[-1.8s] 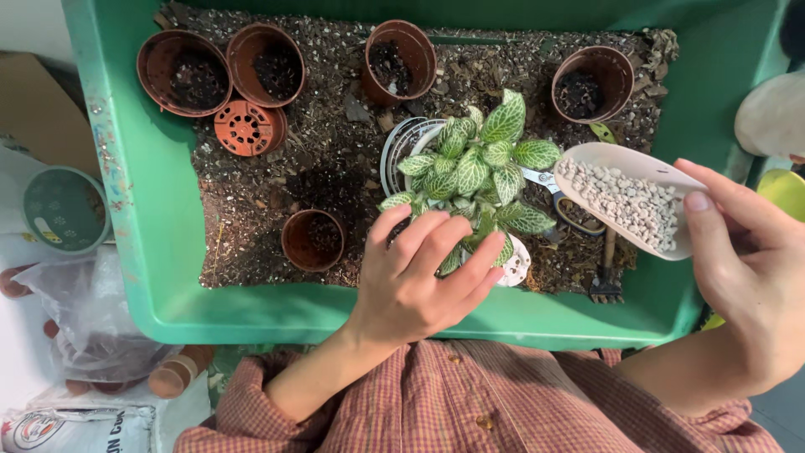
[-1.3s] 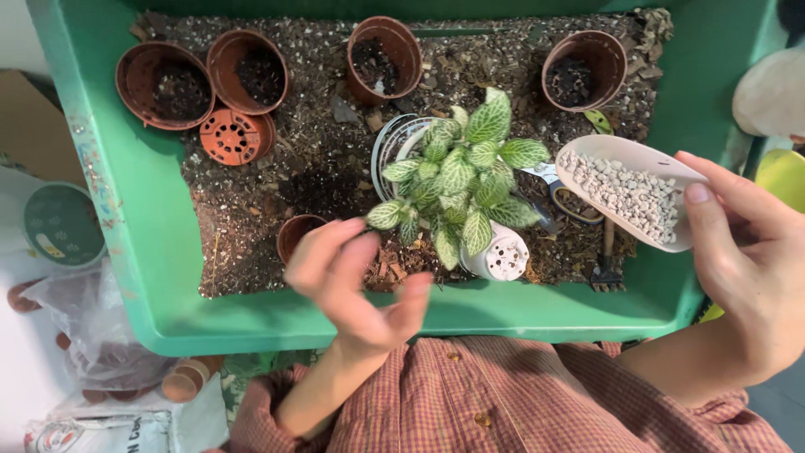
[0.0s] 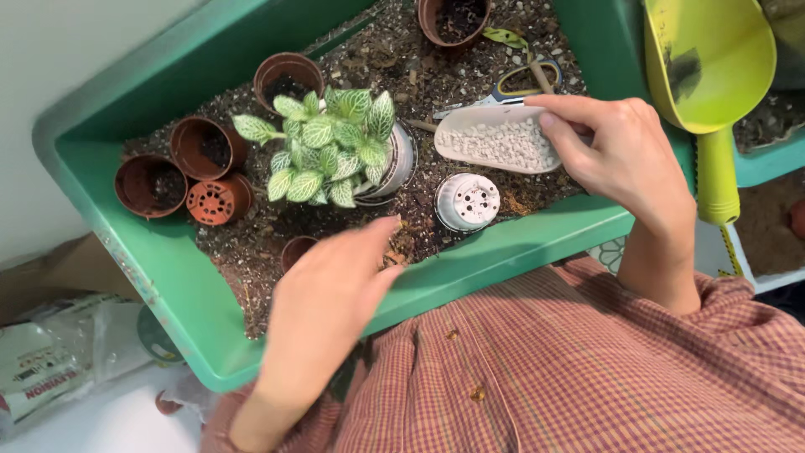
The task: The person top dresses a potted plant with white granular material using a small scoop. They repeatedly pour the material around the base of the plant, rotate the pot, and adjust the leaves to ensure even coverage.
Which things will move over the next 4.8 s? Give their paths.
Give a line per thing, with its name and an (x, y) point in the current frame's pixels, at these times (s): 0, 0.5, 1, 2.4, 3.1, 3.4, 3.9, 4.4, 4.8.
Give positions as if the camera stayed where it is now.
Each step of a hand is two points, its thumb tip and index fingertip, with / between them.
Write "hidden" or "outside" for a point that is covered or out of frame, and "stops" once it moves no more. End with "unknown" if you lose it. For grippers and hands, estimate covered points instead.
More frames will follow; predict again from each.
small translucent scoop of white granules: (498, 138) (486, 145) (449, 139) (440, 162) (441, 159) (483, 124) (490, 123) (519, 113) (510, 175)
light green veined plant in white pot: (342, 148) (342, 148) (342, 148) (342, 148) (342, 148) (342, 148) (342, 148) (341, 136) (356, 123)
left hand: (402, 273)/(389, 218) (372, 168)/(384, 142) (356, 166)/(370, 140) (363, 169)/(370, 148) (365, 169)/(375, 145) (395, 236)/(416, 210) (272, 225)/(245, 208) (359, 182)/(343, 160) (347, 172)/(328, 155)
right hand: (544, 119)/(535, 96) (530, 122)/(521, 104) (485, 111)/(479, 92) (477, 134)/(464, 114) (483, 133)/(473, 116) (530, 102)/(520, 81) (539, 102)/(532, 79) (569, 81)/(555, 56) (551, 137)/(531, 118)

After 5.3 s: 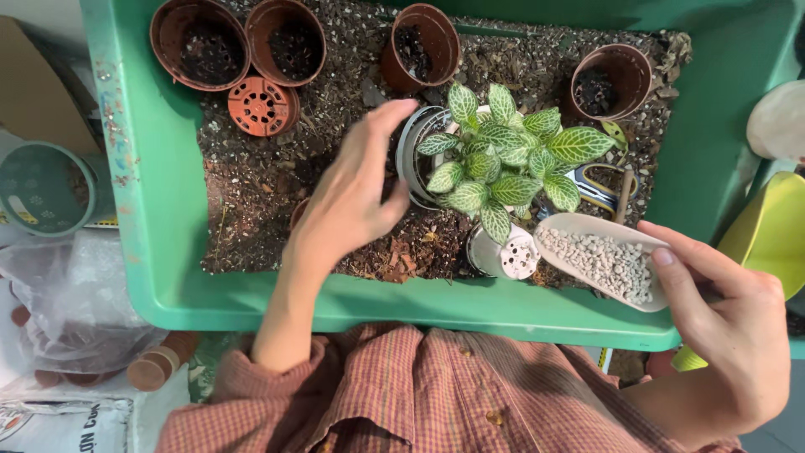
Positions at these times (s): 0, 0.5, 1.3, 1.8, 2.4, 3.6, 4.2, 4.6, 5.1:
small translucent scoop of white granules: (601, 259) (612, 253) (606, 254) (602, 253) (616, 258) (581, 259) (543, 234) (573, 202) (581, 180)
light green veined plant in white pot: (501, 157) (492, 141) (482, 135) (508, 141) (507, 141) (486, 141) (489, 129) (491, 131) (497, 122)
left hand: (415, 182)/(408, 100) (480, 205)/(464, 100) (509, 185)/(416, 128) (496, 206)/(446, 82) (523, 217)/(432, 119) (513, 186)/(421, 131) (510, 173)/(425, 131) (524, 172)/(434, 126) (533, 174)/(439, 121)
right hand: (661, 255)/(656, 226) (669, 263)/(669, 234) (659, 269)/(660, 240) (657, 265)/(657, 238) (677, 273)/(676, 243) (638, 265)/(637, 235) (607, 233)/(607, 199) (640, 208)/(644, 176) (652, 188)/(657, 155)

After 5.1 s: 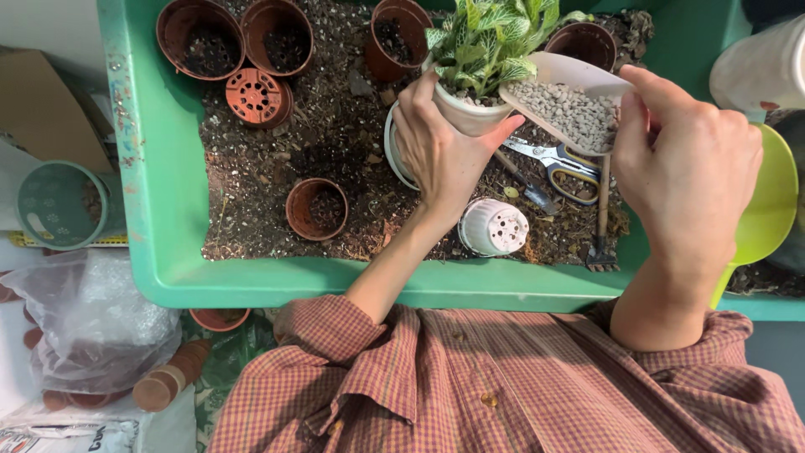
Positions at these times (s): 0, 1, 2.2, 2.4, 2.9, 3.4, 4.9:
small translucent scoop of white granules: (565, 103) (567, 98) (570, 120) (563, 113) (558, 105) (603, 129) (570, 145)
light green veined plant in white pot: (484, 63) (488, 49) (482, 51) (482, 52) (482, 52) (474, 51) (482, 74)
left hand: (521, 122)/(431, 69) (524, 119)/(434, 67) (506, 115)/(423, 72) (511, 113)/(429, 70) (514, 115)/(429, 72) (505, 119)/(416, 71) (507, 133)/(423, 102)
right hand: (629, 97)/(629, 67) (630, 89)/(631, 59) (639, 118)/(638, 89) (631, 96)/(630, 67) (628, 88)/(624, 55) (669, 128)/(675, 102) (629, 144)/(626, 118)

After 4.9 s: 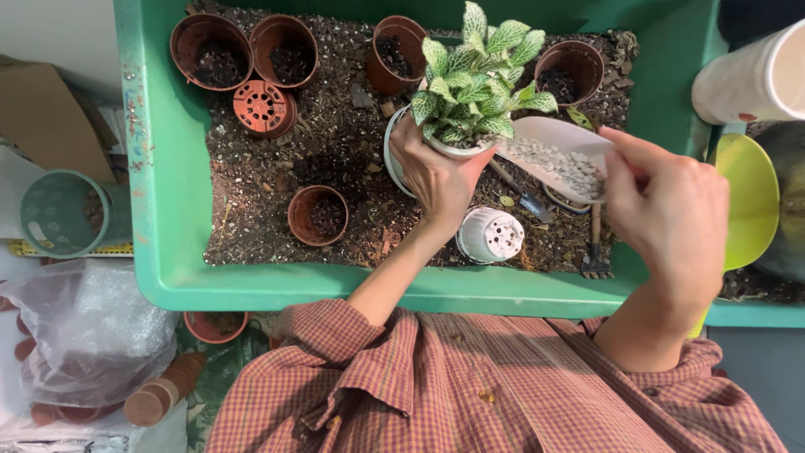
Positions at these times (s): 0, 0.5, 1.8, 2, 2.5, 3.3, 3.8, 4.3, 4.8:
small translucent scoop of white granules: (557, 157) (539, 165) (562, 183) (566, 182) (567, 189) stops
left hand: (499, 146)/(419, 117) (496, 145)/(423, 114) (495, 157)/(408, 120) (472, 183)/(397, 150) (466, 152)/(461, 153) (459, 148)/(448, 144) (430, 171)/(427, 165) (486, 174)/(471, 139) (492, 175)/(465, 142)
right hand: (612, 156)/(608, 132) (594, 162)/(591, 133) (615, 186)/(614, 158) (618, 183)/(616, 158) (619, 187)/(619, 164) (613, 189)/(612, 165) stops

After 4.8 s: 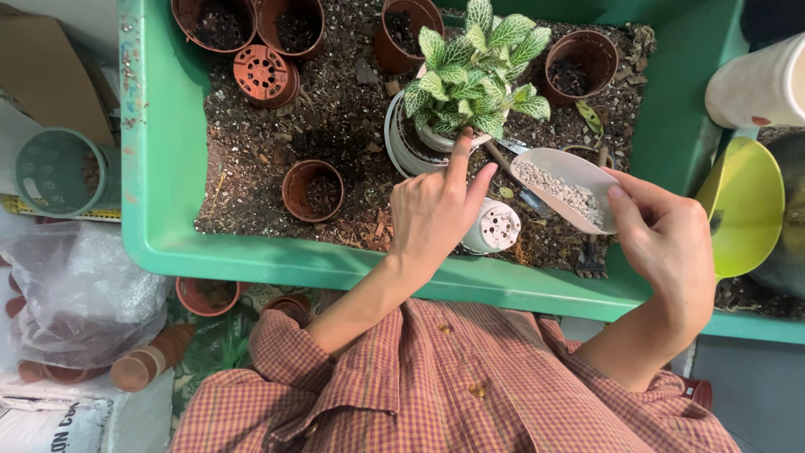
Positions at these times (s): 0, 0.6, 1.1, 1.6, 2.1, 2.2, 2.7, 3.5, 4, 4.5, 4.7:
small translucent scoop of white granules: (563, 189) (565, 185) (569, 184) (570, 184) (566, 184) (562, 185) (553, 182) (556, 133) (564, 133) (592, 145) (584, 149)
light green veined plant in white pot: (470, 82) (470, 82) (470, 82) (470, 82) (470, 82) (470, 82) (479, 69) (464, 66) (455, 63) (430, 71) (441, 83)
left hand: (491, 169)/(467, 132) (508, 167)/(489, 132) (507, 163)/(481, 129) (495, 161)/(481, 127) (437, 154)/(431, 149) (447, 153)/(424, 135) (484, 148)/(428, 20) (509, 134)/(422, 79) (506, 128)/(417, 74) (481, 132)/(390, 83) (479, 133)/(393, 86)
right hand: (615, 192)/(615, 167) (616, 188)/(617, 163) (620, 187)/(621, 162) (620, 188)/(619, 162) (616, 186)/(615, 161) (610, 187)/(610, 161) (607, 185)/(608, 157) (623, 124)/(623, 93) (632, 130)/(635, 98) (657, 153)/(666, 122) (647, 152)/(654, 120)

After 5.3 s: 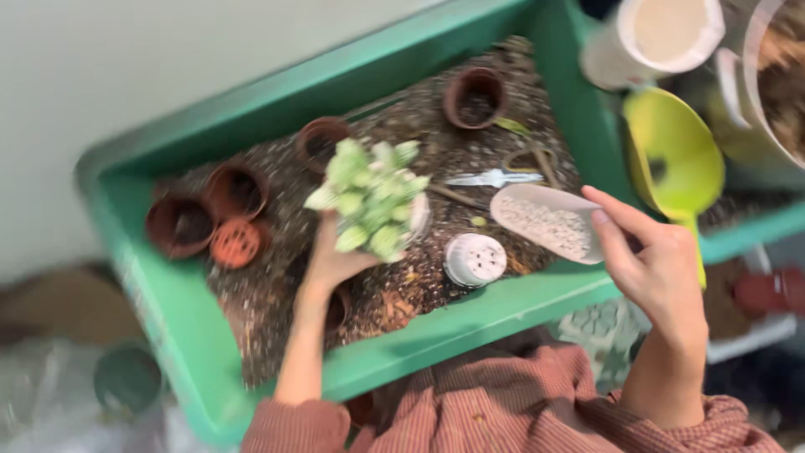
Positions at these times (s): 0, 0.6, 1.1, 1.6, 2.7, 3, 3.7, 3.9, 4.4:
small translucent scoop of white granules: (546, 223) (706, 397) outside outside outside outside outside outside outside
light green veined plant in white pot: (371, 199) (415, 221) (657, 309) outside outside outside outside outside hidden
left hand: (400, 255)/(364, 186) (492, 258)/(482, 209) (661, 384)/(673, 315) outside outside outside outside outside outside
right hand: (598, 217)/(595, 189) (767, 430)/(783, 397) outside outside outside outside outside outside outside

